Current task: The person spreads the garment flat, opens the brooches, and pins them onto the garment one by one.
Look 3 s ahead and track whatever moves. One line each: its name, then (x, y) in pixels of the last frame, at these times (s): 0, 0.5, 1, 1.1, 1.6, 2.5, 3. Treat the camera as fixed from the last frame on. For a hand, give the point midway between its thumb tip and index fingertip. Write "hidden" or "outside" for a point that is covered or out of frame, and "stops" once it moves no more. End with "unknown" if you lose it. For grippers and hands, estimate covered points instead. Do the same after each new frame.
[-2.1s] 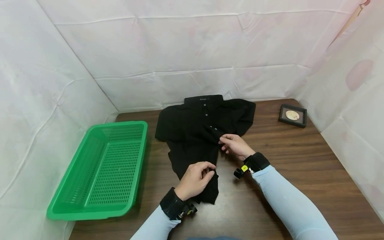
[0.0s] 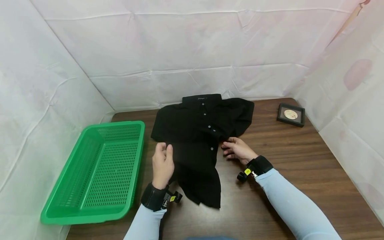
left hand: (168, 147) (157, 167) (162, 174) (166, 171) (184, 143) (181, 142) unknown
right hand: (226, 141) (230, 132) (230, 126) (230, 125) (216, 143) (215, 150) unknown

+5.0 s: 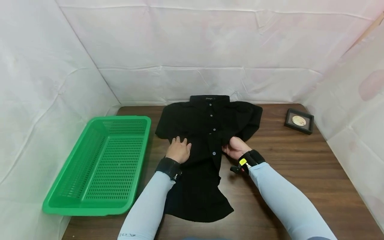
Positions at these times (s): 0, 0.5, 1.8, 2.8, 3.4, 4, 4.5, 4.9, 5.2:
right hand: (222, 137) (232, 128) (228, 127) (250, 125) (261, 119) (259, 126) (258, 140) (259, 147) (257, 149)

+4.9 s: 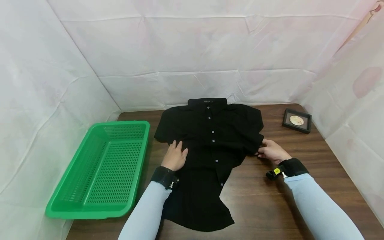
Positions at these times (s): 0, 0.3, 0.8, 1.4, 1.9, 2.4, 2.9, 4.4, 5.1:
black button-up shirt: (206, 155) (206, 156) (206, 156) (206, 156) (207, 159) (208, 160) (208, 161) (211, 162) (214, 163)
left hand: (182, 146) (172, 153) (165, 160) (160, 156) (161, 157) (160, 167) (160, 185) (159, 188) (157, 181)
right hand: (256, 148) (254, 149) (252, 136) (260, 129) (267, 132) (268, 151) (268, 171) (267, 177) (272, 161)

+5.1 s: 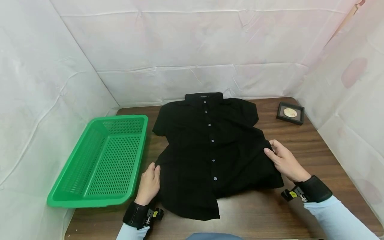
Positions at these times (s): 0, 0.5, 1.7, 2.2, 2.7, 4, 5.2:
left hand: (156, 172) (159, 178) (162, 175) (167, 176) (164, 155) (166, 185) unknown
right hand: (266, 150) (264, 162) (260, 173) (258, 177) (261, 156) (259, 185) unknown

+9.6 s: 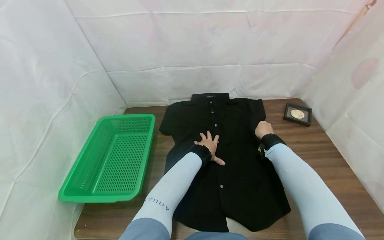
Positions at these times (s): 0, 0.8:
right hand: (260, 131) (284, 122)

